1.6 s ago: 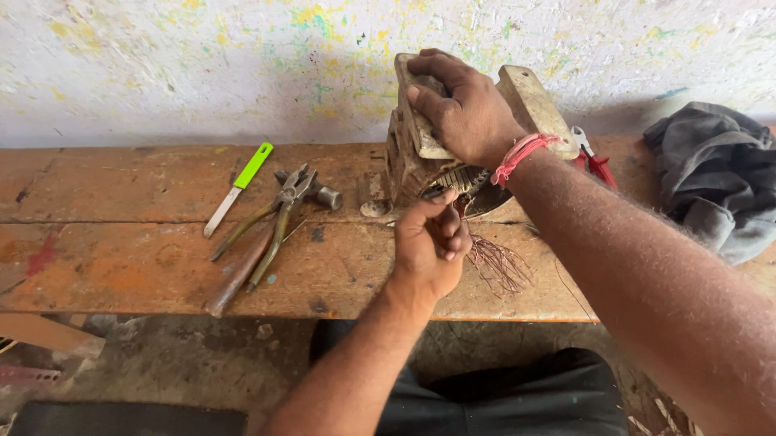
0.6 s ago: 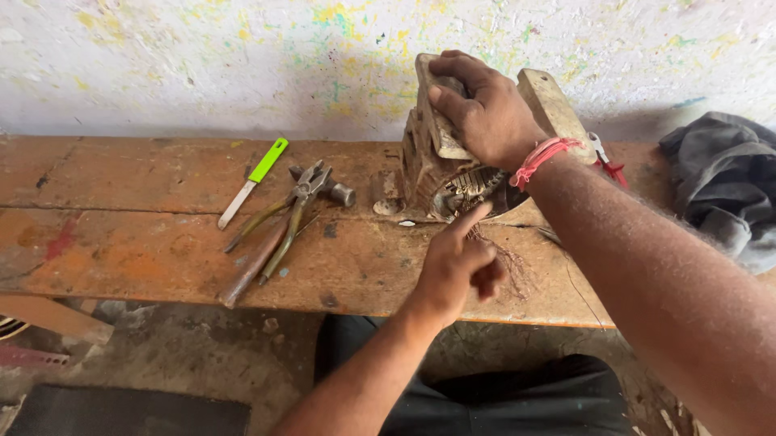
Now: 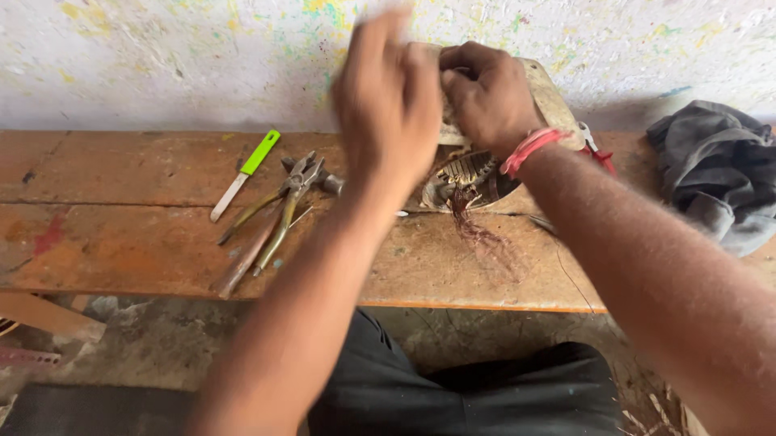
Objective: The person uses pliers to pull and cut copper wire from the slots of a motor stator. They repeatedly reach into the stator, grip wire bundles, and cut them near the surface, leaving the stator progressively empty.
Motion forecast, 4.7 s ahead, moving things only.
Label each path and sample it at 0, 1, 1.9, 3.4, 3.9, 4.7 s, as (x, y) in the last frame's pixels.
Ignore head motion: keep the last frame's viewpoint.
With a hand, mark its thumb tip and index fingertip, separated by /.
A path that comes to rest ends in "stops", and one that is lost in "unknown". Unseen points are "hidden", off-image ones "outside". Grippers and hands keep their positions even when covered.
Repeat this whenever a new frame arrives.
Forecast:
beige finned motor stator housing: (479, 136) (485, 138) (491, 137) stops
blue-handled needle-nose pliers: (543, 225) (594, 243) (520, 202) (492, 205) (502, 204) (511, 209)
left hand: (423, 20)/(426, 36) (484, 71)/(452, 48) (490, 69)/(461, 48) (494, 68)/(462, 48) stops
right hand: (453, 75)/(445, 64) (603, 264)/(622, 256) (546, 242)/(548, 211) (502, 235)/(518, 226) (499, 226)/(505, 238) (534, 243)/(543, 225)

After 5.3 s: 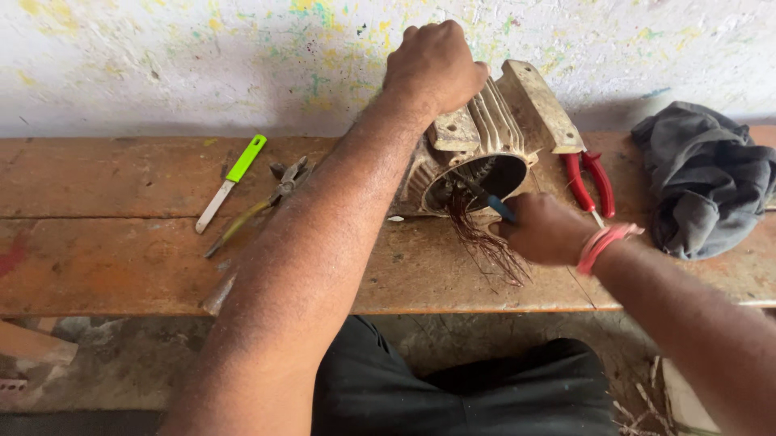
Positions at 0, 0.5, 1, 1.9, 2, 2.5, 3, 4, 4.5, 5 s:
blue-handled needle-nose pliers: (493, 202) (497, 203) (479, 201) (491, 203) (479, 202) (491, 191) (486, 187) (589, 236) stops
bundle of copper wire: (480, 239) (482, 241) (465, 235) (469, 233) (463, 232) (485, 237) (485, 237) (482, 246) (461, 224) (459, 241)
left hand: (483, 71)/(448, 41) (480, 71)/(448, 42) (480, 71)/(448, 46) (480, 72)/(450, 49) (483, 74)/(454, 46) (485, 77)/(451, 48) (486, 82)/(447, 41) (487, 83)/(449, 54) (484, 81)/(447, 59) (479, 82)/(444, 67)
right hand: (498, 228)/(513, 233) (495, 223)/(501, 235) (493, 231)/(505, 227) (506, 243)/(519, 224) (496, 242)/(506, 228) (490, 218)/(506, 222) (494, 216)/(512, 223) (572, 249)/(583, 219) (456, 250)/(455, 218) (430, 329)/(443, 281)

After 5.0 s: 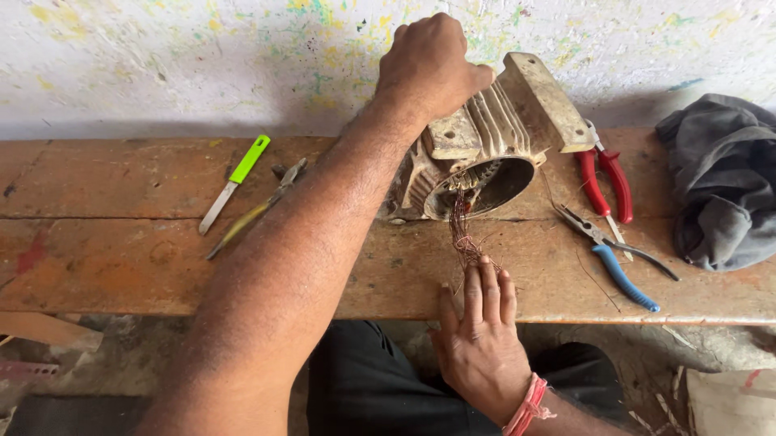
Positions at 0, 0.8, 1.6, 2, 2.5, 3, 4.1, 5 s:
blue-handled needle-nose pliers: (603, 245) (603, 245) (603, 245) (603, 245) (636, 233) (686, 236) (529, 214) (500, 202)
bundle of copper wire: (466, 242) (468, 217) (458, 218) (483, 251) stops
left hand: (489, 76)/(452, 61) (483, 74)/(453, 70) (478, 77)/(446, 80) (486, 71)/(456, 55) (490, 72)/(459, 66) (496, 71)/(464, 47) stops
right hand: (434, 332)/(448, 284) (470, 231)/(467, 227) (434, 263)/(464, 207) (585, 252)/(610, 244) (648, 263)/(641, 253) (710, 277)/(697, 258) (538, 238)/(551, 253) (532, 216)/(545, 225)

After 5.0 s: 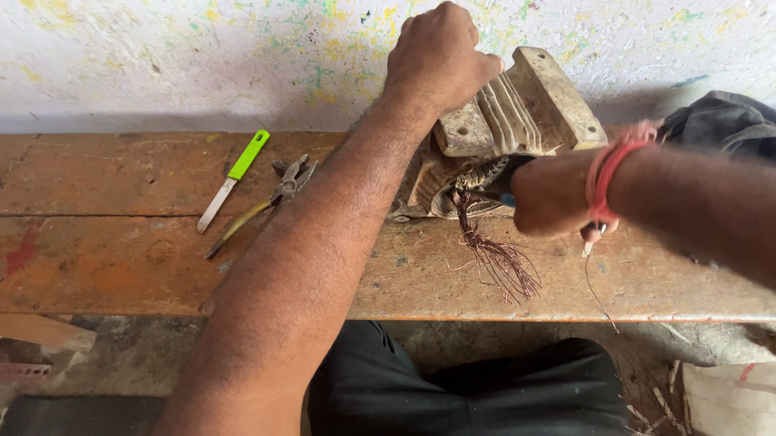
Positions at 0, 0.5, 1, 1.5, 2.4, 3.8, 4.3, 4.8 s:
blue-handled needle-nose pliers: (504, 199) (513, 196) (521, 219) (521, 226) (531, 222) (520, 206) (511, 208) (502, 207)
left hand: (501, 65)/(468, 41) (501, 66)/(468, 43) (495, 65)/(468, 23) (498, 65)/(468, 39) (497, 62)/(469, 41) (499, 61)/(471, 29) (499, 64)/(471, 42) (502, 61)/(472, 36)
right hand: (536, 213)/(548, 222) (531, 214)/(519, 202) (520, 247)/(549, 261) (515, 248)/(540, 260) (534, 244)/(541, 259) (554, 240)/(571, 233) (533, 247)/(559, 239) (523, 248)/(540, 255)

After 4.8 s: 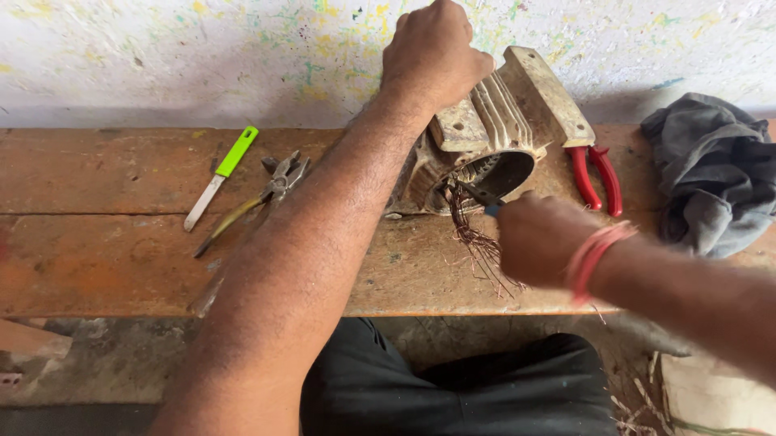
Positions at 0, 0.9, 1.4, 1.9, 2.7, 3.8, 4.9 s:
blue-handled needle-nose pliers: (491, 205) (509, 200) (500, 207) (500, 211) (532, 228) (526, 213) (502, 204)
left hand: (490, 61)/(461, 36) (475, 57)/(453, 47) stops
right hand: (512, 245)/(529, 251) (539, 235)/(551, 234) (518, 245)/(541, 233) (499, 240)/(531, 258) (538, 254)/(553, 252) (548, 248)/(538, 219) (523, 243)/(525, 230)

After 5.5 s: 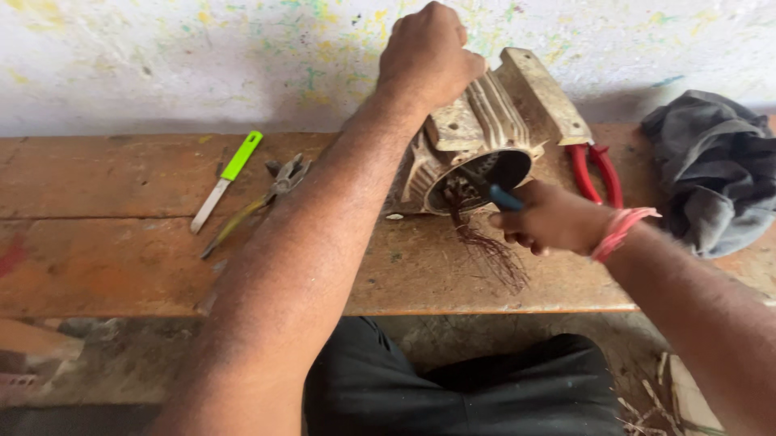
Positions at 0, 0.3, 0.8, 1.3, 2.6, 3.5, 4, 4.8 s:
beige finned motor stator housing: (487, 132) (485, 134) (485, 129) (490, 131) (474, 152) (460, 143) (466, 145) (460, 151)
blue-handled needle-nose pliers: (495, 194) (498, 201) (485, 195) (503, 190) (625, 217) (650, 275) (569, 296) (474, 211)
bundle of copper wire: (480, 242) (478, 240) (474, 226) (495, 238) (551, 191) hidden hidden hidden
left hand: (479, 60)/(458, 49) (464, 62)/(454, 60) (461, 55)/(438, 24) (462, 63)/(442, 33) (547, 146)/(466, 114) (571, 67)/(514, 36) (548, 42)/(485, 27) (537, 47)/(480, 38)
right hand: (494, 223)/(514, 235) (510, 212)/(505, 229) (508, 230)/(524, 220) (510, 208)/(516, 224) (608, 244)/(624, 225) (631, 317)/(598, 297) (558, 353)/(530, 325) (495, 227)/(458, 231)

